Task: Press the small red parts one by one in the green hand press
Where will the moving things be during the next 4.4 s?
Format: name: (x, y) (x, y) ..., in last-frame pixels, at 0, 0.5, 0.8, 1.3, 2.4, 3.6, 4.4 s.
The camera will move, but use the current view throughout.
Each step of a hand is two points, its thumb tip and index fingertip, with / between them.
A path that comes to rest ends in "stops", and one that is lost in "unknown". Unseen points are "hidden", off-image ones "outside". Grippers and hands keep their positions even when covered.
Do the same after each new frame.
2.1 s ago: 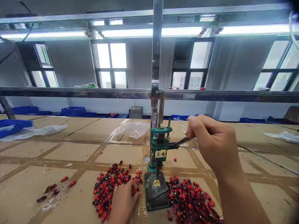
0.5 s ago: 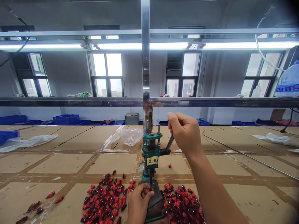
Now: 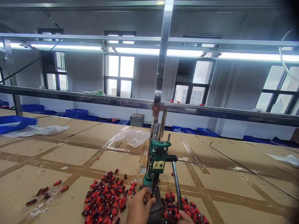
metal lever of the green hand press: (180, 171) (179, 190) (180, 158) (180, 149) (183, 150) hidden (184, 152)
small red and black part: hidden hidden hidden hidden (150, 195) (149, 197) (157, 198)
left hand: (151, 202)/(151, 198) (151, 200)/(150, 200) (159, 208)/(155, 212) outside (151, 197)/(153, 194) (153, 201)/(153, 201) (132, 199)/(134, 197)

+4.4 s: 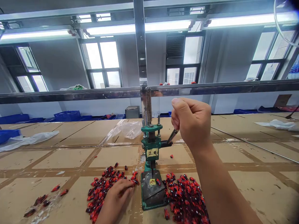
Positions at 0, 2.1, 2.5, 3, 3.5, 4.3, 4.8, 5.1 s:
metal lever of the green hand press: (172, 136) (171, 153) (170, 134) (174, 134) (174, 134) (171, 135) (167, 134) (165, 133)
small red and black part: (133, 181) (150, 181) (156, 181) (156, 181) (156, 181) (156, 181) (156, 181) hidden
small red and black part: hidden hidden hidden (148, 179) (152, 179) (151, 180) (152, 182) (159, 177)
left hand: (132, 187)/(135, 185) (153, 185)/(152, 190) (127, 187)/(124, 190) (152, 182)/(149, 177) (155, 181)/(152, 178) (155, 180)/(152, 180) (152, 182)/(153, 183) (154, 185)/(151, 184)
right hand: (175, 99)/(180, 122) (185, 169)/(194, 193) (173, 100)/(178, 125) (175, 101)/(179, 127) (177, 103)/(181, 129) (176, 112)/(181, 135) unknown

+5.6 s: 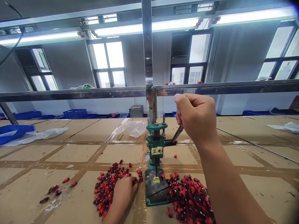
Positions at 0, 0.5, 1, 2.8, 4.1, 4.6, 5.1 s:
metal lever of the green hand press: (178, 134) (181, 133) (178, 132) hidden (177, 131) (179, 139) (183, 158)
left hand: (135, 183)/(136, 184) (157, 182)/(156, 179) (156, 181)/(156, 178) (158, 182)/(157, 181) (156, 180)/(157, 179) (156, 179)/(157, 178) (157, 180)/(157, 182)

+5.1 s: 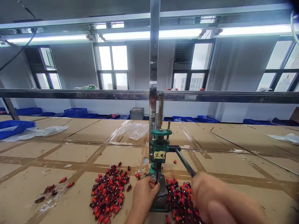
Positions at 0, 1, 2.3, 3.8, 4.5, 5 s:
metal lever of the green hand press: (186, 164) (183, 138) (181, 163) (185, 138) (181, 137) (181, 160)
left hand: (156, 185)/(156, 187) (149, 184)/(151, 182) (155, 185)/(156, 185) (157, 187)/(156, 183) stops
right hand: (197, 172)/(199, 195) (184, 101)/(188, 120) (189, 169)/(188, 191) (183, 100)/(184, 119) (183, 101)/(185, 120) (183, 148)/(185, 168)

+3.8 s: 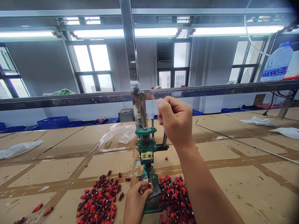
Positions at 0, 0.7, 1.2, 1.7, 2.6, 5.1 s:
metal lever of the green hand press: (165, 139) (162, 137) (163, 162) (165, 150) (161, 139) (156, 145)
right hand: (159, 99)/(162, 119) (160, 100)/(164, 120) (163, 150)/(167, 170) (168, 149)/(172, 169) (162, 99)/(162, 116) (155, 108)/(159, 127)

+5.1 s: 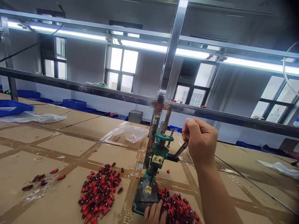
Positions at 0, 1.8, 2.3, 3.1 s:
metal lever of the green hand press: (181, 150) (176, 146) (183, 147) (190, 150)
pile of small red and black parts: (100, 191) (106, 191) (108, 196) (110, 192)
right hand: (187, 120)/(186, 136) (192, 126)/(189, 135) (193, 124)/(188, 136) (193, 121)/(187, 136)

